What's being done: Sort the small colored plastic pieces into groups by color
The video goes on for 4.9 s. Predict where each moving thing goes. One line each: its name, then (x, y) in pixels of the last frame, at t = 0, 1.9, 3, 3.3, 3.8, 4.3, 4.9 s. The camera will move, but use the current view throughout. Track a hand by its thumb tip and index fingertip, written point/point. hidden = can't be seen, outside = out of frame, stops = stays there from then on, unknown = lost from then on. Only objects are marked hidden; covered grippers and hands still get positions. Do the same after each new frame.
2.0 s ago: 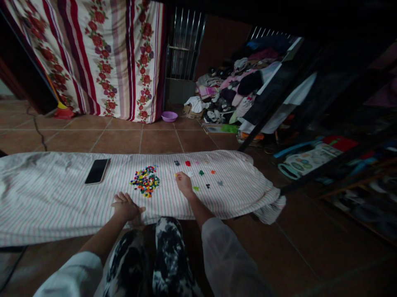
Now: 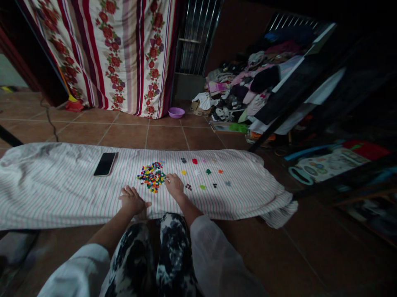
right hand: (167, 180)/(166, 178) (215, 175)/(211, 170) (214, 174)/(209, 170) (206, 172)/(201, 168) (170, 184)/(165, 180) (168, 183)/(164, 180) (166, 182)/(164, 180)

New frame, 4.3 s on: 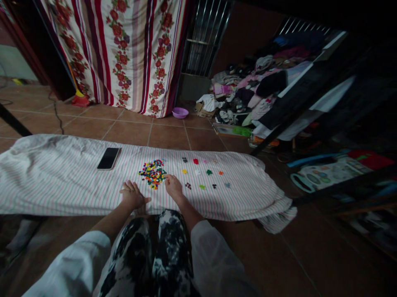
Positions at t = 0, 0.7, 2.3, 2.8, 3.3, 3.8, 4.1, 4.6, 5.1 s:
right hand: (167, 180)/(164, 177) (166, 180)/(164, 177) (215, 177)/(212, 174) (214, 177)/(210, 174) (212, 174)/(208, 171) (183, 175)/(178, 172) (166, 181)/(163, 175) stops

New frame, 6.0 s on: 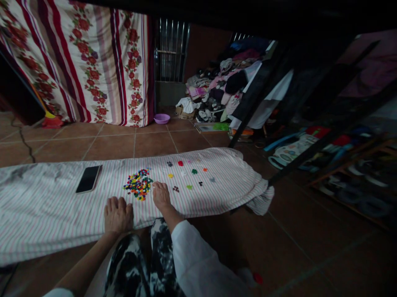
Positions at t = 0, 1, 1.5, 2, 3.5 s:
left hand: (128, 206)/(122, 199) (129, 195)/(123, 192) stops
right hand: (155, 189)/(151, 186) (156, 188)/(153, 185) (196, 164)/(194, 163) (202, 161)/(201, 163) (148, 185)/(144, 183)

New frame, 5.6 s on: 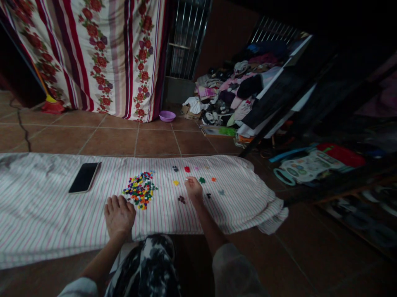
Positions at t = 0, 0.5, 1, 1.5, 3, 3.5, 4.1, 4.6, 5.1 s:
left hand: (128, 203)/(122, 196) (128, 204)/(122, 197) (128, 203)/(122, 196) (128, 203)/(121, 195) (128, 203)/(121, 196) (139, 209)/(129, 196) (146, 198)/(137, 184) (147, 197)/(148, 184) (134, 188)/(137, 181)
right hand: (188, 181)/(186, 178) (197, 183)/(193, 180) (197, 185)/(192, 181) (173, 178)/(168, 176) (147, 199)/(148, 186) (152, 194)/(152, 184) stops

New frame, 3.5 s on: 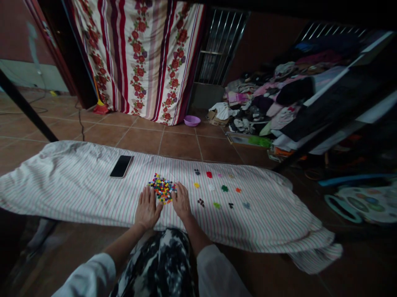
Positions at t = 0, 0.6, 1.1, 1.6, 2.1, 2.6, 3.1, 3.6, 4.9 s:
pile of mixed colored plastic pieces: (162, 188) (164, 184) (166, 183) (166, 187) (168, 187) (169, 185) (168, 189) (173, 188) (174, 188)
left hand: (161, 203)/(153, 189) (167, 194)/(161, 180) (169, 193)/(170, 182) (158, 183)/(161, 177) (168, 180)/(171, 178) (171, 194)/(176, 186) (162, 200)/(158, 183) (170, 195)/(170, 181) (169, 198)/(170, 186)
right hand: (174, 191)/(174, 183) (172, 192)/(172, 183) (171, 192)/(172, 184) (172, 192)/(172, 183) (173, 191)/(172, 183) (176, 191)/(175, 183) (181, 190)/(178, 183) stops

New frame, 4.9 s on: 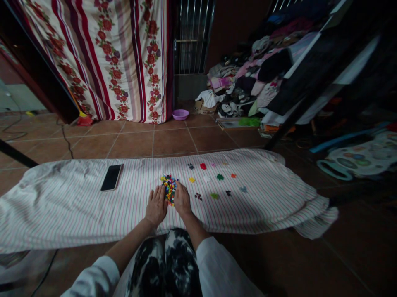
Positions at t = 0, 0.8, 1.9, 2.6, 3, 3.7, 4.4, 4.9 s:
left hand: (166, 200)/(165, 187) (162, 189)/(161, 178) (171, 177)/(171, 172) (169, 197)/(173, 190) (170, 199)/(172, 186) (167, 196)/(172, 188) (168, 211)/(165, 196) (167, 219)/(160, 199)

